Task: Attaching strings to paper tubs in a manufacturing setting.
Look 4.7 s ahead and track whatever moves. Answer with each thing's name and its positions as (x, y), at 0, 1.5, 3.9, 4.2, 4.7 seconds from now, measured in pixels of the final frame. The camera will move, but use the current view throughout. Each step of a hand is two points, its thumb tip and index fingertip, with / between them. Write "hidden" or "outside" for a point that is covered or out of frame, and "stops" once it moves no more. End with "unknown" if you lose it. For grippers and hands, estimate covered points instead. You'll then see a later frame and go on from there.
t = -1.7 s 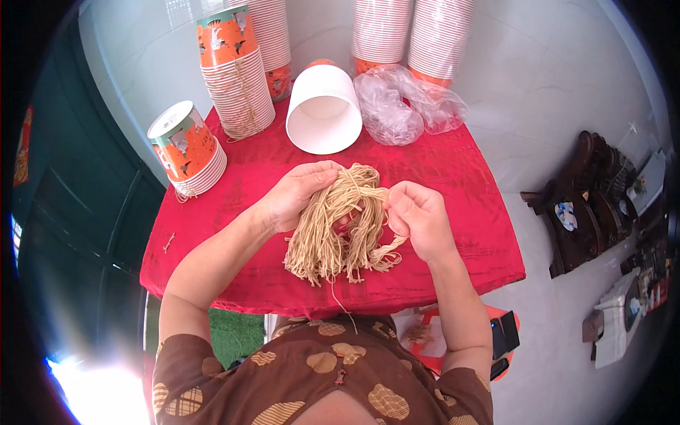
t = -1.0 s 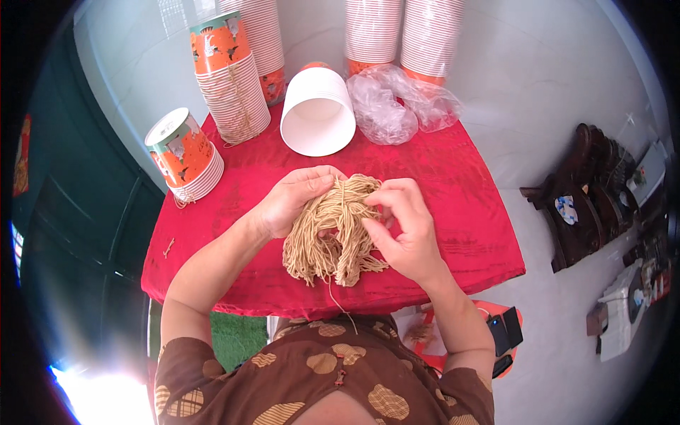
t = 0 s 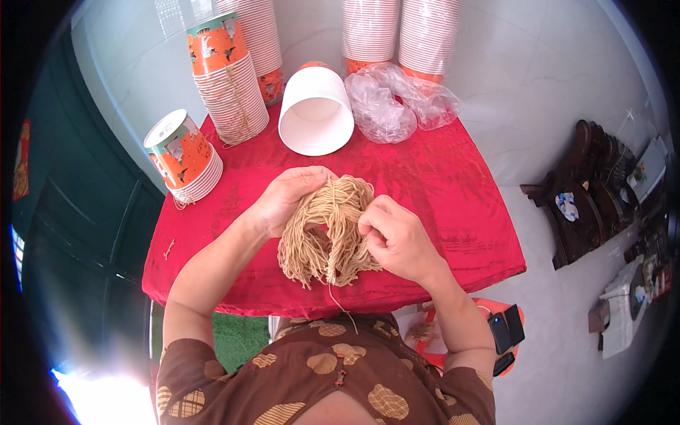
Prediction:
bundle of tan strings: (329, 225) (368, 92) (387, 142) (410, 144) (413, 143)
loose tan string: (339, 305) (335, 219) (333, 232) (337, 222) (333, 228)
left hand: (325, 174)/(340, 184) (407, 51)/(396, 47) (392, 102)/(422, 95) (390, 113)/(417, 105) (379, 121)/(403, 119)
right hand: (372, 234)/(368, 228) (424, 132)/(427, 122) (419, 130)/(429, 115) (431, 126)/(430, 108) (436, 112)/(426, 94)

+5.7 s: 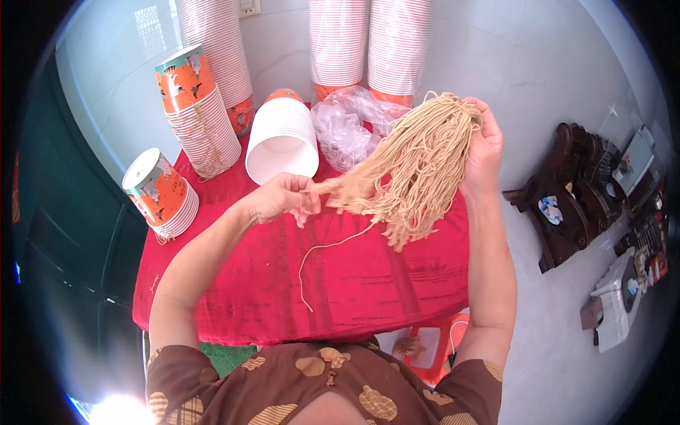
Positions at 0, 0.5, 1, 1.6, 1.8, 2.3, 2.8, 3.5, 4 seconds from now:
bundle of tan strings: (421, 165) (412, 173) (407, 169) (408, 173) (395, 192) (399, 191) (388, 191) (377, 200) (393, 184)
left hand: (312, 204)/(316, 200) (367, 197)/(389, 166) (358, 245)/(376, 220) (348, 252)/(336, 249) (353, 200)/(347, 193) (326, 190)/(329, 174) (312, 194)/(318, 180) (341, 216)/(355, 186) (330, 249)/(347, 234)
right hand: (459, 114)/(456, 102) (425, 120)/(414, 106) (437, 103)/(428, 91) (436, 112)/(427, 99) (420, 128)/(410, 114) (420, 139)/(410, 126) (407, 140)/(398, 126) (385, 150)/(372, 138) (421, 118)/(412, 110)

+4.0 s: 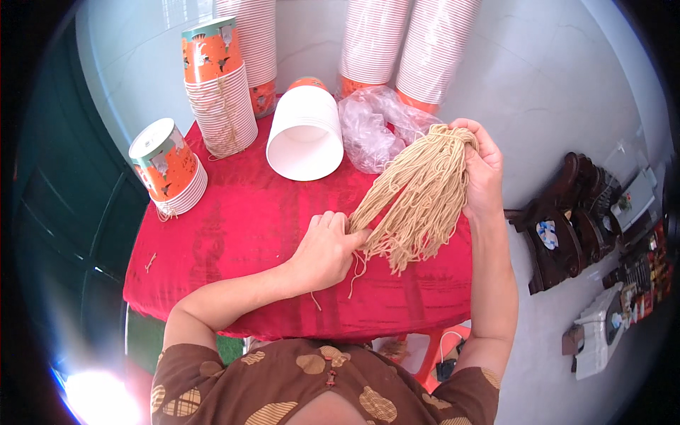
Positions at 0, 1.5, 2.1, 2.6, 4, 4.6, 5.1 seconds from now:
bundle of tan strings: (423, 193) (438, 195) (426, 201) (425, 201) (430, 204) (430, 204) (424, 201)
loose tan string: (316, 301) (316, 301) (316, 301) (316, 301) (324, 281) (338, 289) (362, 203)
left hand: (345, 248)/(365, 236) (412, 227)/(422, 236) (350, 236)/(358, 239) (305, 223)/(313, 228) (304, 236)/(309, 240) (345, 250)/(345, 265) (378, 173)/(366, 138)
right hand: (462, 134)/(454, 124) (474, 153)/(459, 132) (429, 214)/(425, 197) (443, 206)/(437, 190) (327, 323)/(330, 319) (354, 251)/(360, 247) (439, 212)/(451, 205)

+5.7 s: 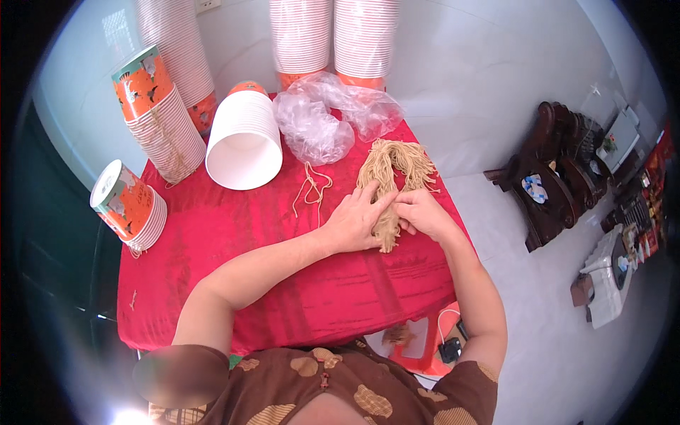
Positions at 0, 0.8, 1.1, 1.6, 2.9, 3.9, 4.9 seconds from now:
bundle of tan strings: (391, 181) (388, 182) (393, 182) (389, 182) (404, 178) stops
left hand: (380, 238)/(392, 191) (379, 235)/(392, 220) (372, 237)/(387, 193) (359, 221)/(350, 218) (363, 217)/(355, 212) (379, 228)/(371, 241) (367, 192)/(360, 201)
right hand: (397, 205)/(397, 213) (400, 130)/(414, 123) (422, 145)/(430, 144) (382, 223)/(394, 210) (387, 204)/(395, 199) (413, 186)/(414, 185) (394, 207)/(386, 205)

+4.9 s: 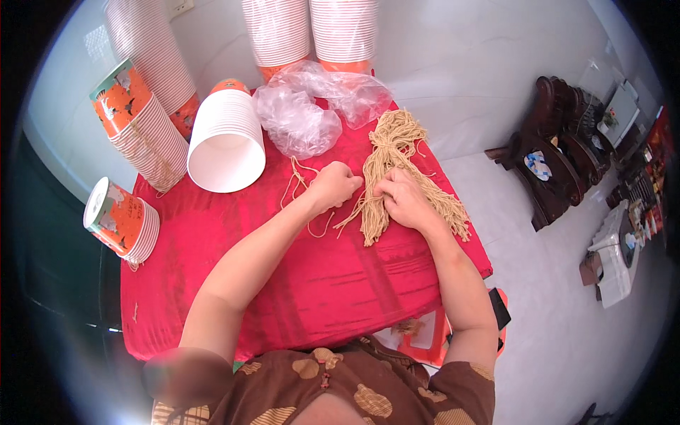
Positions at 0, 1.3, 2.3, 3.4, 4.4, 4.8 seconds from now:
bundle of tan strings: (402, 165) (401, 167) (392, 168) (387, 185) stops
orange printed paper tub: (225, 160) (225, 160) (225, 160) (240, 155) (226, 171) (191, 191)
left hand: (359, 182)/(352, 192) (339, 192)/(343, 200) (284, 250)/(292, 247) (224, 240)/(229, 237) (203, 233)/(205, 229) (208, 245)/(193, 234)
right hand: (388, 196)/(380, 194) (390, 201)/(378, 203) (399, 192)/(384, 182) (280, 142)/(290, 141) (268, 174)/(262, 141) (237, 191)/(231, 180)

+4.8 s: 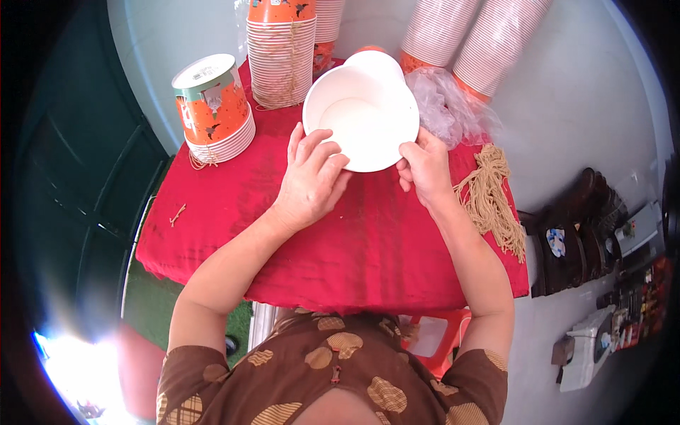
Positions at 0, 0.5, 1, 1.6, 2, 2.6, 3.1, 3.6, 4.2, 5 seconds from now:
orange printed paper tub: (360, 119) (336, 140) stops
left hand: (343, 177)/(345, 159) (319, 160)/(326, 147) (317, 207)/(315, 204) (332, 217)/(328, 215) (333, 216)/(326, 215) (326, 221)/(322, 218) (173, 201)/(173, 207) (165, 198)/(161, 204) (337, 191)/(330, 193) (371, 209)/(367, 211)
right hand: (402, 144)/(392, 133) (415, 156)/(400, 155) (408, 171)/(398, 174) (403, 177)/(394, 178) (402, 177)/(393, 179) (401, 179)/(394, 180) (402, 179)/(395, 180) (403, 179)/(396, 180) (388, 201)/(392, 202) (411, 173)/(402, 167)

